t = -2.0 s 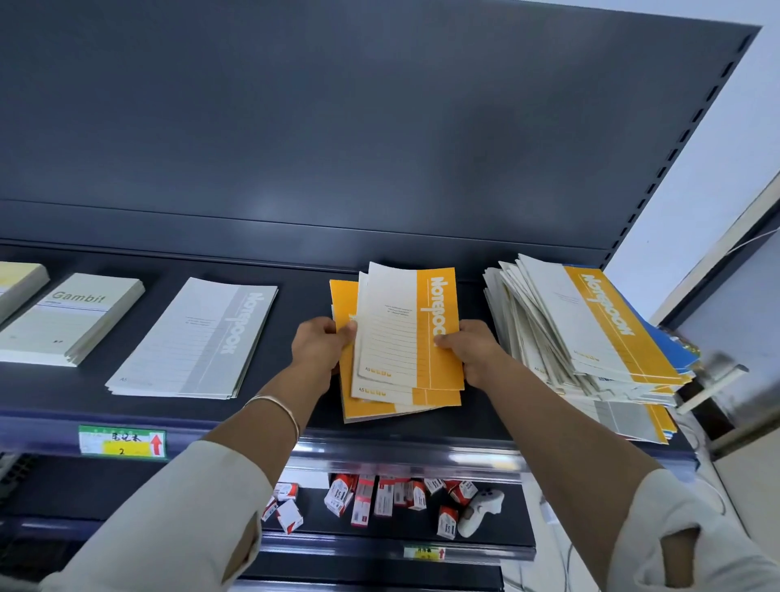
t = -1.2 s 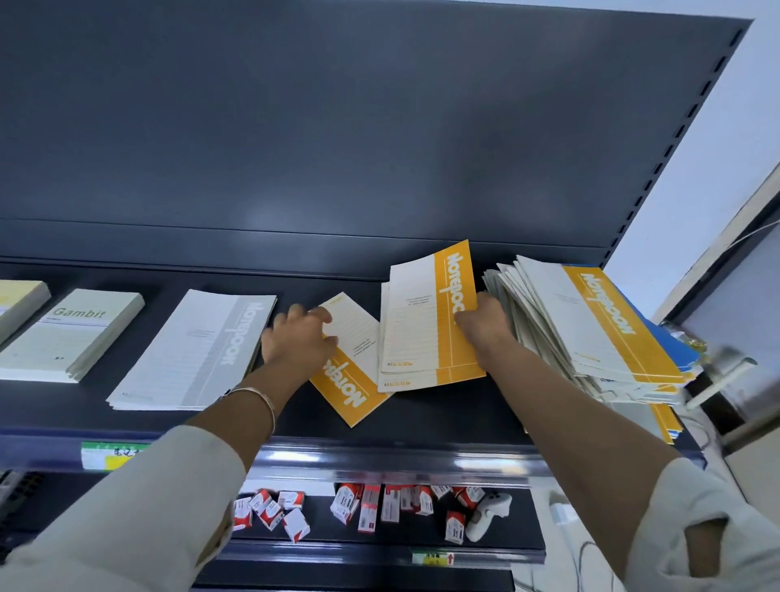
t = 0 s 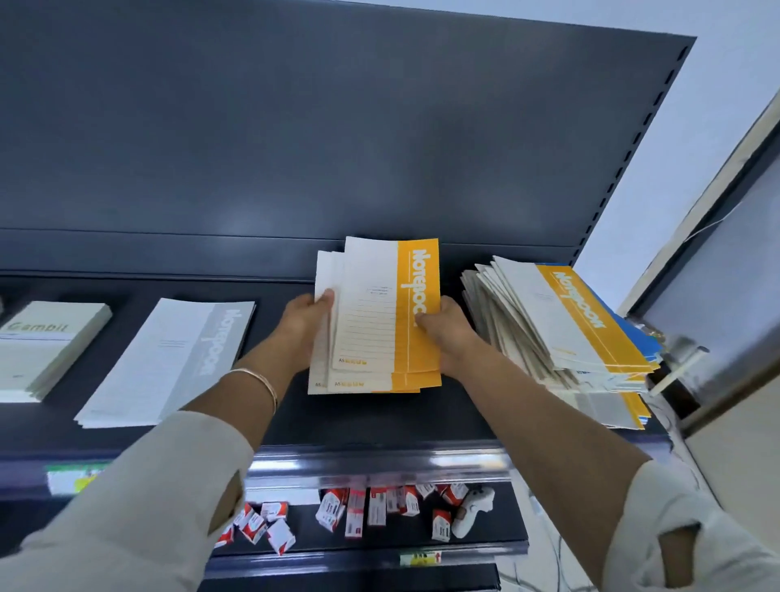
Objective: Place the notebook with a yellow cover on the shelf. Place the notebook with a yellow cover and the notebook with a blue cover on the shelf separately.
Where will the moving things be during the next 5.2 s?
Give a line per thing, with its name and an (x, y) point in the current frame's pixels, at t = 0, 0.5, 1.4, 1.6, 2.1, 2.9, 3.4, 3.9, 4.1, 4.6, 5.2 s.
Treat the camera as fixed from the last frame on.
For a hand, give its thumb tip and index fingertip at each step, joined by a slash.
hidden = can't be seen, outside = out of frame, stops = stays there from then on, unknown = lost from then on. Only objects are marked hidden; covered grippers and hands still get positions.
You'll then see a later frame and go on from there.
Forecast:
bunch of yellow notebooks: (383, 315) (353, 305) (337, 352) (330, 355) (317, 361) (321, 370) stops
yellow-striped notebook: (567, 315) (567, 315) (567, 315) (567, 315) (567, 315) (567, 315) (569, 314) (543, 262) (508, 254) (440, 245) (318, 328)
yellow-striped notebook: hidden hidden hidden hidden hidden hidden hidden (558, 333) (561, 313) (562, 316) (393, 295)
left hand: (333, 295)/(338, 304) (309, 305)/(310, 290) (297, 354)/(290, 351) (288, 359)/(280, 362) (274, 366)/(270, 363) (417, 297)/(412, 283) (540, 325)/(502, 300) (496, 273)/(492, 270) (468, 267)/(465, 262) (415, 268)/(402, 256) (265, 331)/(265, 322)
right hand: (415, 313)/(415, 304) (391, 318)/(388, 295) (383, 356)/(376, 354) (374, 359)/(369, 356) (364, 361)/(361, 361) (478, 284)/(476, 264) (587, 328)/(594, 334) (585, 287)/(579, 290) (555, 357)/(537, 315) (584, 310)/(549, 299) (435, 313)/(406, 272)

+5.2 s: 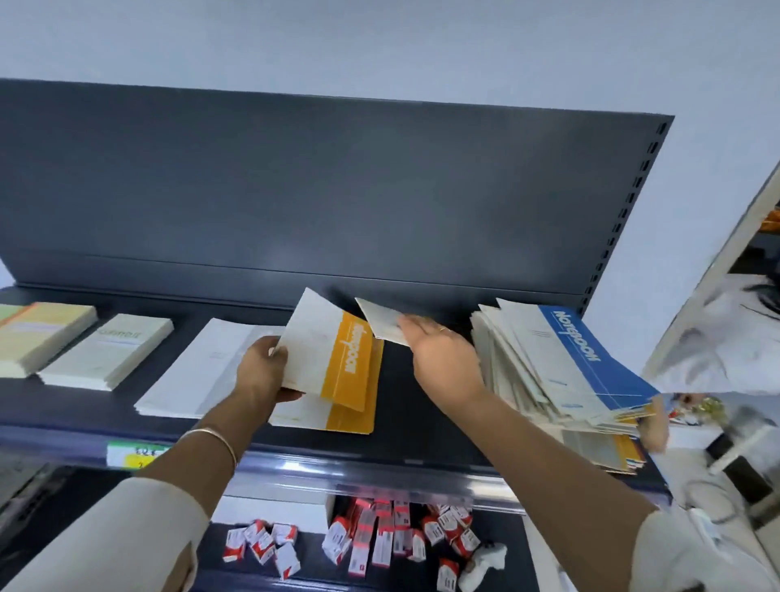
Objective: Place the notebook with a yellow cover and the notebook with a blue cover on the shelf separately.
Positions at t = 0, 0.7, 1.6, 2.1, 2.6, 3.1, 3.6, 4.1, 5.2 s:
yellow-striped notebook: (327, 349) (319, 382) hidden hidden hidden hidden hidden hidden hidden
yellow-striped notebook: (390, 323) (322, 361) (327, 380) stops
blue-striped notebook: (570, 354) (570, 354) (570, 354) (570, 354) (570, 354) (537, 355) (515, 356) (487, 313) (480, 293)
blue-striped notebook: hidden hidden hidden hidden hidden hidden (599, 395) (554, 365) (589, 321)
left hand: (282, 347)/(285, 340) (276, 376)/(286, 380) (290, 380)/(290, 373) (290, 385)/(289, 356) (387, 338)/(389, 332) (519, 347)/(511, 334) (503, 358)/(490, 353) (484, 330)/(476, 323) (478, 317)/(473, 314)
right hand: (423, 341)/(401, 304) (326, 391)/(312, 365) (352, 387)/(367, 374) (367, 392)/(359, 374) (420, 336)/(416, 314) (562, 379)/(560, 368) (583, 364)/(569, 351) (574, 375)/(589, 353) (626, 317)/(631, 319)

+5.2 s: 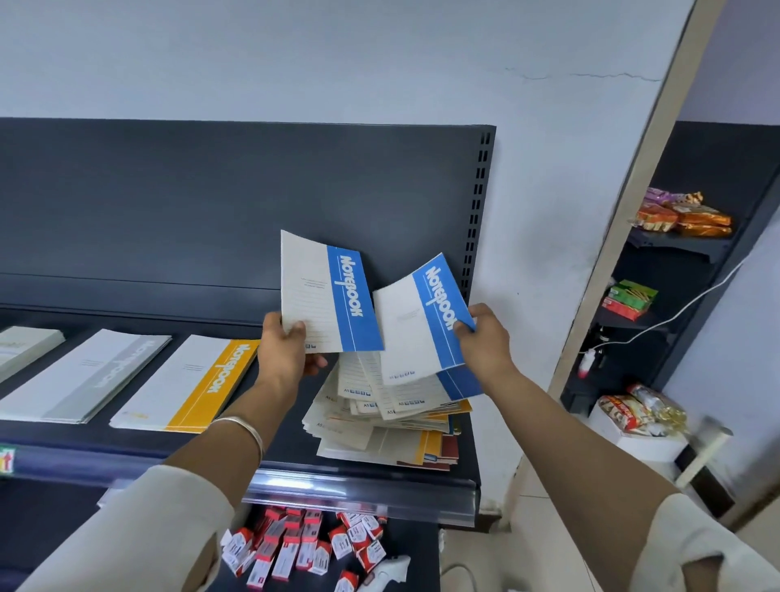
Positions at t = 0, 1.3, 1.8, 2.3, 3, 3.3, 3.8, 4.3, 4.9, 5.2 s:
yellow-striped notebook: (193, 382) (193, 382) (193, 382) (193, 382) (193, 382) (193, 382) (193, 382) (197, 382) (182, 382) (174, 381)
blue-striped notebook: (327, 297) (178, 376) (161, 388) (164, 345) (251, 378) (267, 384) hidden hidden hidden hidden
blue-striped notebook: (422, 321) (239, 354) (210, 356) (235, 343) (268, 375) (281, 382) stops
left hand: (296, 317)/(296, 316) (152, 385)/(142, 384) (143, 379)/(132, 387) (148, 341)/(153, 343) (232, 389)/(238, 379) (239, 393)/(251, 384) (218, 372)/(228, 369) (181, 434)/(204, 383) (160, 431)/(188, 381) (156, 420)/(181, 384)
right hand: (454, 316)/(462, 318) (264, 347)/(272, 343) (238, 354)/(243, 351) (261, 348)/(268, 347) (290, 383)/(305, 369) (259, 415)/(283, 402) (266, 402)/(281, 391) (216, 384)/(234, 375) (198, 389)/(214, 380) (192, 388)/(208, 380)

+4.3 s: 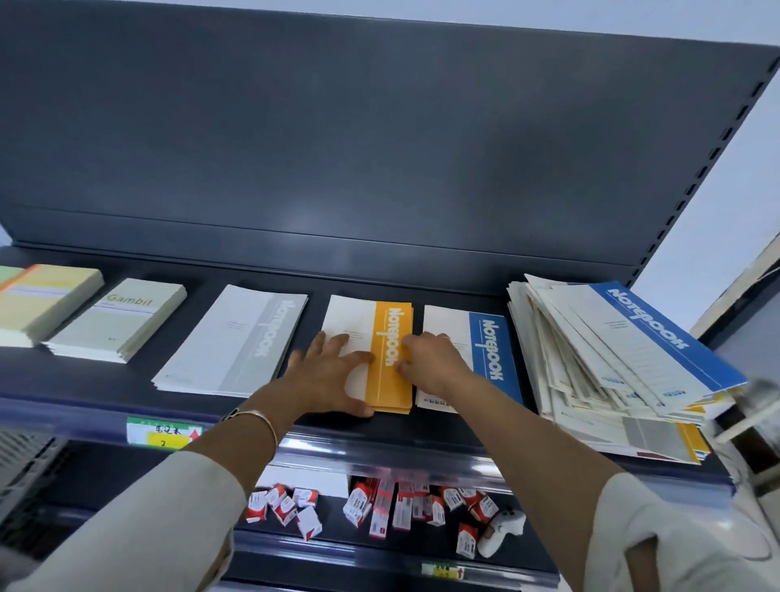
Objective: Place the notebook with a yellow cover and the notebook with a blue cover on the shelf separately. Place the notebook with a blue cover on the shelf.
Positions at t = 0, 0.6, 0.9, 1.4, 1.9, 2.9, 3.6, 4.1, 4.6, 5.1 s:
yellow-striped notebook: (366, 352) (349, 351) (344, 350) (340, 351) (331, 351) (315, 348) stops
blue-striped notebook: (468, 358) (468, 358) (468, 358) (468, 358) (468, 358) (457, 358) (433, 357) (445, 370) stops
blue-striped notebook: (642, 344) (642, 344) (642, 344) (642, 344) (642, 344) (642, 344) (642, 344) (642, 344) (644, 344) (655, 368)
stack of gray notebooks: (234, 341) (234, 341) (234, 341) (232, 340) (221, 338) (210, 334) stops
left hand: (373, 411)/(374, 353) (351, 408)/(357, 350) (357, 398)/(350, 354) (273, 361)/(293, 333) (256, 355)/(277, 338) (364, 340)/(372, 321) (393, 369)/(400, 355) (459, 332)/(465, 321) (615, 344)/(608, 325) (645, 371)/(636, 341)
right hand: (395, 356)/(403, 344) (371, 360)/(379, 349) (365, 359)/(374, 349) (354, 363)/(371, 344) (345, 367)/(364, 348) (419, 343)/(434, 328) (425, 380)/(447, 355) (486, 321)/(488, 306) (631, 357)/(633, 352) (691, 374)/(704, 372)

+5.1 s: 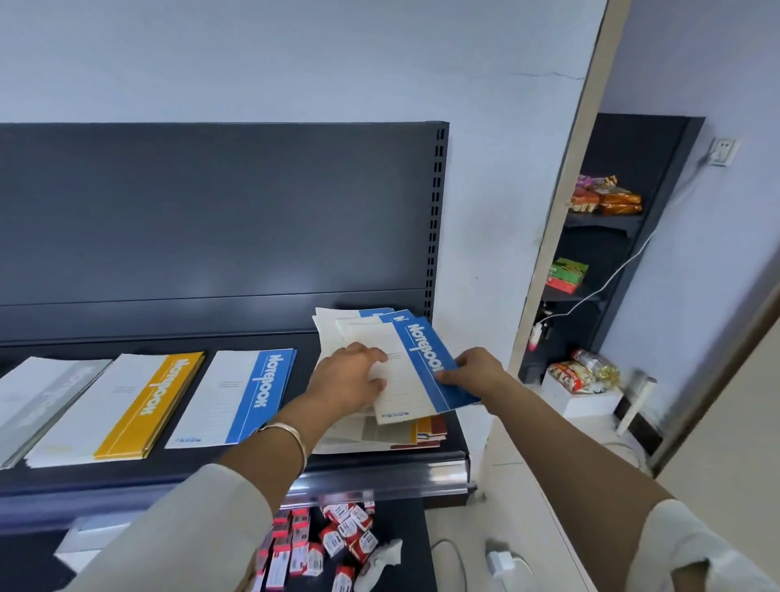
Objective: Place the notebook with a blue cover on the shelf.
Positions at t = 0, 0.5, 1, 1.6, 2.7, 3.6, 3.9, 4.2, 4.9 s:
blue-striped notebook: (408, 370) (421, 329) (341, 301) (217, 318) (219, 393) (190, 399) (192, 398) (188, 390) (197, 403)
blue-striped notebook: (366, 332) (373, 298) (253, 318) (191, 378) (235, 404) hidden hidden hidden hidden
blue-striped notebook: hidden hidden (380, 353) (380, 353) (380, 353) (380, 353) (380, 353) (380, 353) (353, 345)
left hand: (382, 374)/(384, 349) (376, 334)/(348, 312) (220, 325)/(220, 319) (139, 375)/(155, 358) (197, 398)/(205, 404) (213, 451)/(238, 403) (206, 452)/(232, 405) (212, 434)/(230, 402) (316, 349)/(314, 350)
right hand: (429, 370)/(451, 367) (451, 328)/(460, 331) (384, 303)/(386, 304) (276, 316)/(277, 318) (278, 387)/(290, 379) (216, 437)/(232, 402) (225, 450)/(237, 410) (226, 420)/(235, 398) (315, 382)/(341, 367)

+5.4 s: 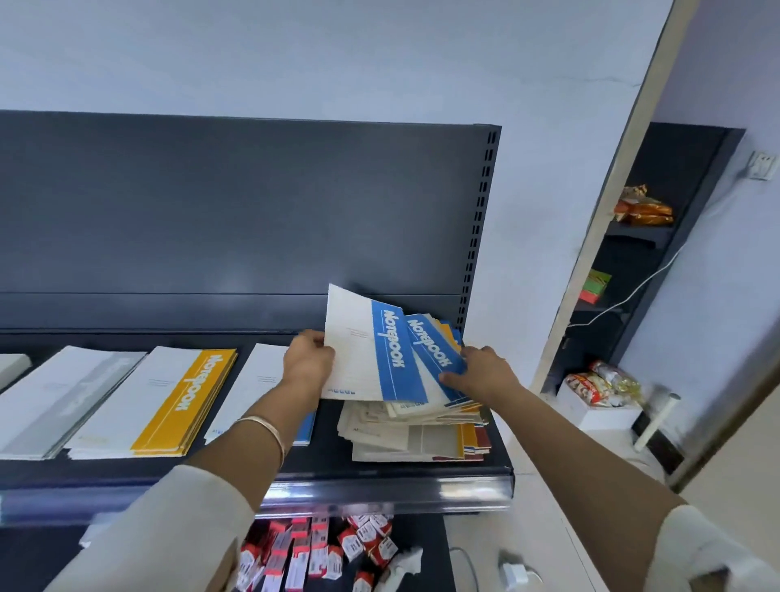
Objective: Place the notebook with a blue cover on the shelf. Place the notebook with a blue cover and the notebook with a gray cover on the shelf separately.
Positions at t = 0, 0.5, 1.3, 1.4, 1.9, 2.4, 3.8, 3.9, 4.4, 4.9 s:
blue-striped notebook: (370, 348) (387, 349) (270, 379) (274, 382) (274, 414) hidden hidden hidden hidden hidden
blue-striped notebook: (427, 364) (444, 352) (324, 314) (315, 321) (252, 361) (235, 383) (272, 398) stops
blue-striped notebook: hidden hidden (444, 363) (444, 363) (444, 363) (444, 363) (407, 358) (408, 355) (367, 339) (300, 334)
left hand: (321, 352)/(332, 337) (353, 345)/(347, 336) (217, 372)/(223, 364) (224, 373)/(230, 365) (234, 391)/(236, 371) (233, 394)/(235, 381) (377, 358)/(371, 344) (376, 350)/(365, 348) (329, 344)/(331, 337) (257, 348)/(255, 340)
right hand: (438, 372)/(460, 355) (468, 350)/(482, 349) (375, 313)/(377, 315) (367, 317)/(371, 319) (320, 362)/(321, 360) (298, 413)/(307, 402) (413, 404)/(416, 388) (412, 392)/(413, 382) (417, 366)/(414, 354) (370, 373)/(395, 361)

